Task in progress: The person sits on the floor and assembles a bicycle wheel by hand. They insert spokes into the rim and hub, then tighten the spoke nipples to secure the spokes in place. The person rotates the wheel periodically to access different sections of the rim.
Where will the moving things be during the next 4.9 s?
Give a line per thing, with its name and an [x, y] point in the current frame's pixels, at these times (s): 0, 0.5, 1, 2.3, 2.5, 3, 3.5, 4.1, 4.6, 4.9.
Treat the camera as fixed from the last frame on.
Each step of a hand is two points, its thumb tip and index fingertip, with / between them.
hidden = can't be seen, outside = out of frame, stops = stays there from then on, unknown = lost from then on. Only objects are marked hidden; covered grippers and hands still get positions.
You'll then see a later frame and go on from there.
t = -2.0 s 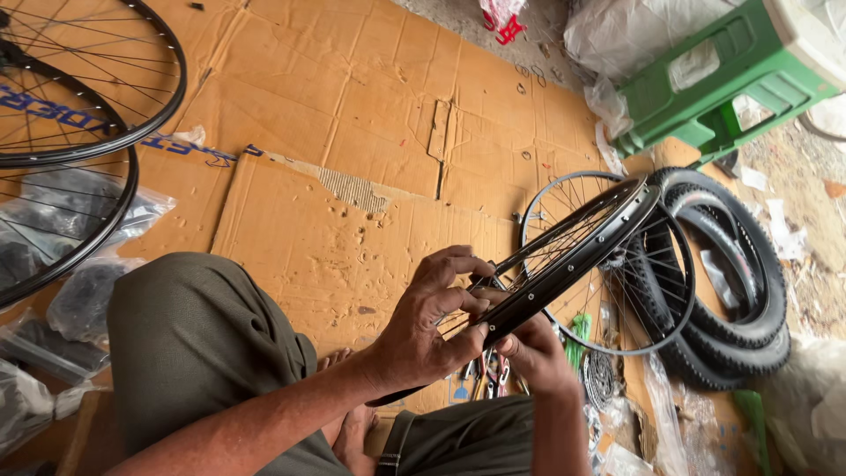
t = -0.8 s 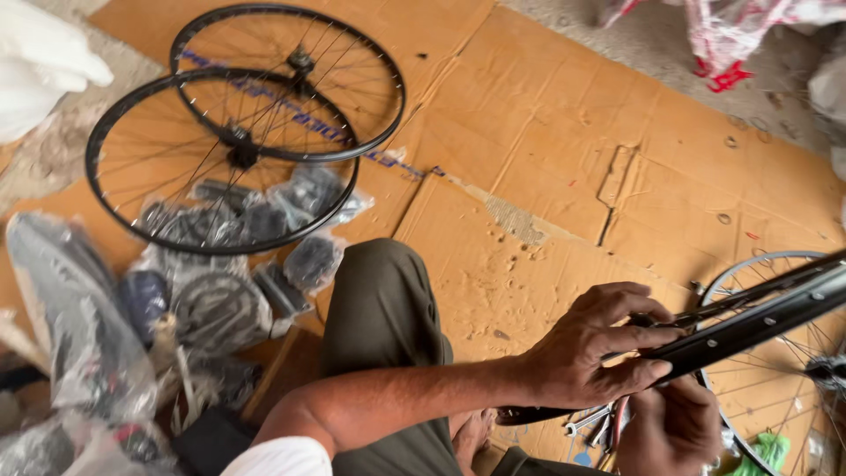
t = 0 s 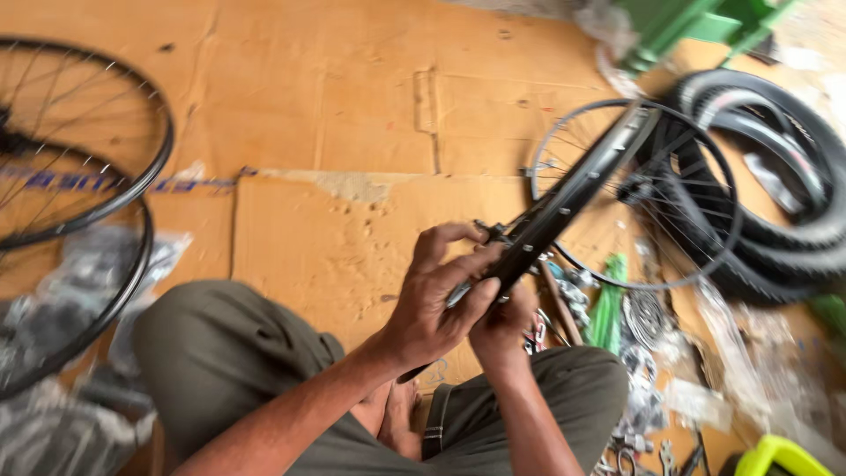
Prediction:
black spoked bicycle wheel: [525, 245] [499, 240] [511, 247] [510, 252] [500, 248] [501, 255] [503, 253] stops
left hand: [481, 287]/[485, 252] [436, 261]/[449, 226] [462, 283]/[470, 255] [483, 299]/[505, 271] [473, 284]/[472, 262] [488, 291]/[488, 264] [484, 290]/[480, 266] [481, 290]/[488, 259] [475, 292]/[477, 264] [482, 289]/[502, 254]
right hand: [489, 279]/[491, 258] [479, 260]/[487, 253] [495, 289]/[482, 275] [477, 286]/[482, 254] [486, 293]/[475, 264] [490, 276]/[502, 258] [512, 292]/[509, 267] [504, 278]/[478, 267] [490, 288]/[474, 276] [482, 270]/[488, 247]

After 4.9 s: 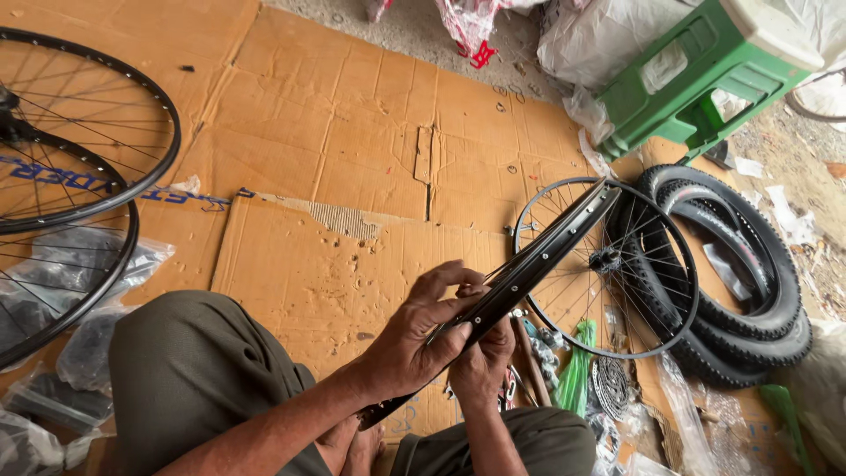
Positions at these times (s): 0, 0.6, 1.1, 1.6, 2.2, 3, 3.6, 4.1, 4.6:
round silver spoke wrench: hidden hidden hidden hidden hidden hidden [479, 290] [428, 311] hidden
left hand: [470, 332]/[491, 301] [473, 324]/[472, 293] [457, 334]/[457, 312] [452, 332]/[464, 307] [465, 345]/[483, 312] [461, 329]/[465, 303] [427, 305]/[442, 276] [423, 307]/[439, 278] [453, 327]/[471, 293]
right hand: [467, 316]/[475, 295] [466, 318]/[480, 318] [455, 348]/[458, 303] [439, 331]/[438, 304] [454, 339]/[460, 305] [466, 314]/[477, 305] [460, 302]/[470, 294] [432, 311]/[425, 291] [445, 321]/[453, 306]

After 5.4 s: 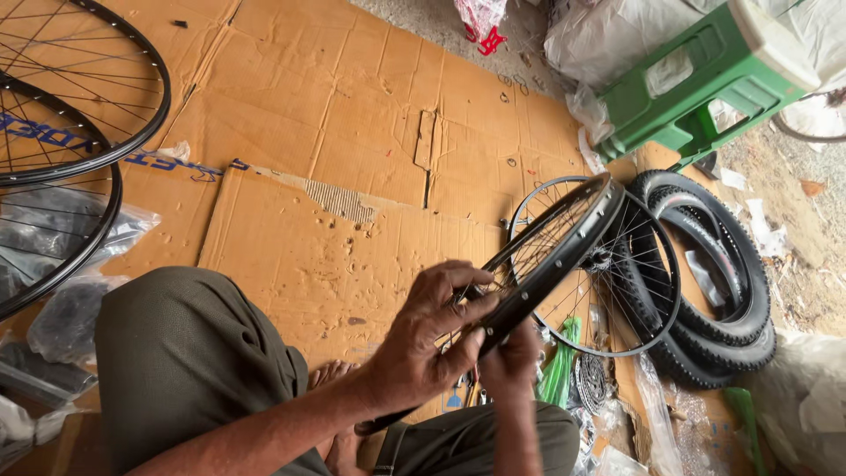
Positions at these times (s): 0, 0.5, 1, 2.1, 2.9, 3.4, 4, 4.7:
black spoked bicycle wheel: [502, 294] [503, 300] [504, 288] [509, 290] [507, 291] [509, 291] [507, 288] [478, 300]
round silver spoke wrench: hidden hidden [493, 323] hidden hidden hidden hidden [505, 306]
left hand: [485, 339]/[501, 305] [489, 339]/[496, 302] [471, 318]/[478, 299] [470, 326]/[492, 293] [468, 329]/[491, 298] [466, 331]/[482, 307] [466, 318]/[479, 287] [487, 286]/[494, 250]
right hand: [476, 325]/[486, 307] [481, 325]/[496, 316] [477, 329]/[497, 318] [446, 318]/[467, 285] [464, 330]/[468, 302] [462, 331]/[461, 292] [436, 311]/[447, 303] [468, 322]/[487, 302]

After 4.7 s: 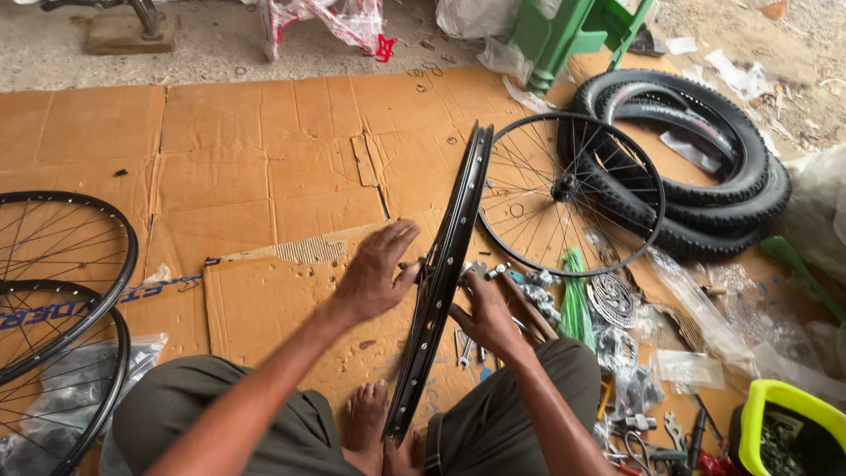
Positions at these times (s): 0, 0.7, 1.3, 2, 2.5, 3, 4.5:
black spoked bicycle wheel: [440, 278] [457, 294] [459, 276] [450, 275] [401, 269] [416, 279] [399, 276]
round silver spoke wrench: [476, 271] hidden hidden hidden [434, 250] [450, 261] [439, 256]
left hand: [426, 263]/[424, 230] [446, 292]/[411, 289] [418, 252]/[418, 243] [410, 251]/[408, 238] [394, 205]/[390, 165] [389, 204]/[401, 177] [383, 169]/[395, 154]
right hand: [450, 299]/[459, 274] [461, 305]/[466, 302] [476, 260]/[481, 255] [447, 263]/[453, 265] [428, 247]/[427, 252] [441, 266]/[445, 266] [427, 273]/[432, 261]

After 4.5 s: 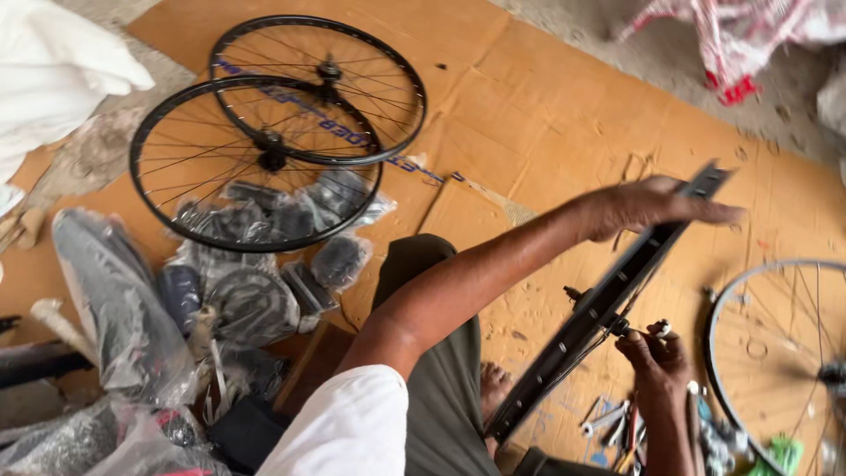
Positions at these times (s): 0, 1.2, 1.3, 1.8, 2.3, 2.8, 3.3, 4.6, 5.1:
black spoked bicycle wheel: [601, 311] [286, 138] stops
black spoked bicycle wheel: [826, 374] [826, 374] [826, 374] outside outside [760, 264] [592, 293] [630, 313] [645, 333]
round silver spoke wrench: [660, 328] hidden hidden hidden hidden hidden hidden [641, 369] [616, 365]
left hand: [732, 223]/[729, 212] [369, 248]/[361, 233] [421, 288]/[420, 271] [493, 402]/[497, 382] [497, 356]/[490, 320] [786, 235]/[758, 129] [601, 293]/[621, 261] [588, 356]/[624, 298] [580, 381]/[637, 324]
right hand: [635, 332]/[644, 325] outside outside outside outside [610, 327]/[660, 322] [678, 305]/[642, 301] [625, 372]/[654, 365] [592, 371]/[640, 355]

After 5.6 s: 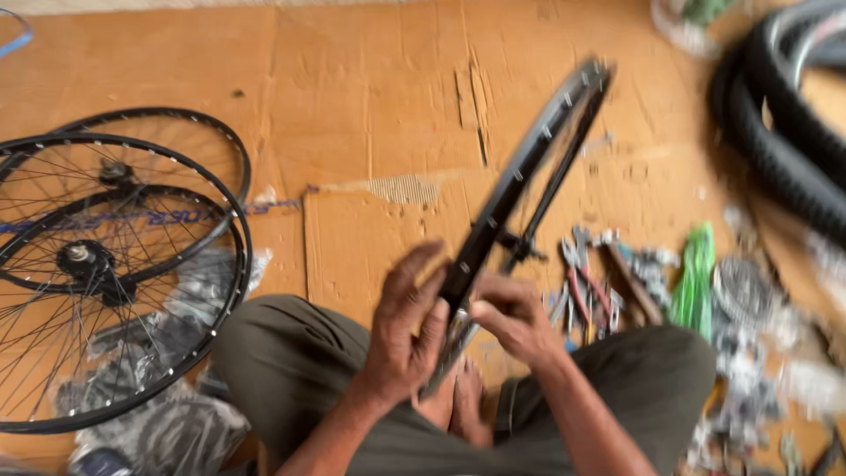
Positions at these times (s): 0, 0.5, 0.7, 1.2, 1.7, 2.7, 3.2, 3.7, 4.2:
black spoked bicycle wheel: [513, 242] [523, 236] [522, 235] [521, 233] [518, 233] [512, 216] [505, 234] [512, 246] [509, 244]
round silver spoke wrench: [460, 319] [434, 311] [420, 307] [412, 304] [424, 302] [446, 287] [449, 300] [455, 313] [446, 305]
flat steel open-end wrench: [583, 249] [583, 249] [583, 249] [583, 249] [583, 249] [580, 249] [619, 223] [655, 166] [648, 214]
left hand: [446, 301]/[452, 263] [420, 296]/[430, 260] [408, 296]/[419, 262] [398, 297]/[406, 263] [399, 297]/[411, 290] [421, 286]/[436, 282] [431, 297]/[447, 293] [440, 314]/[451, 307] [429, 303]/[440, 291]
right hand: [464, 310]/[453, 298] [427, 313]/[426, 285] [417, 319]/[417, 287] [416, 315]/[416, 283] [430, 343]/[424, 308] [574, 263]/[591, 244] [618, 217]/[614, 222] [648, 157]/[665, 150] [612, 190]/[614, 190]

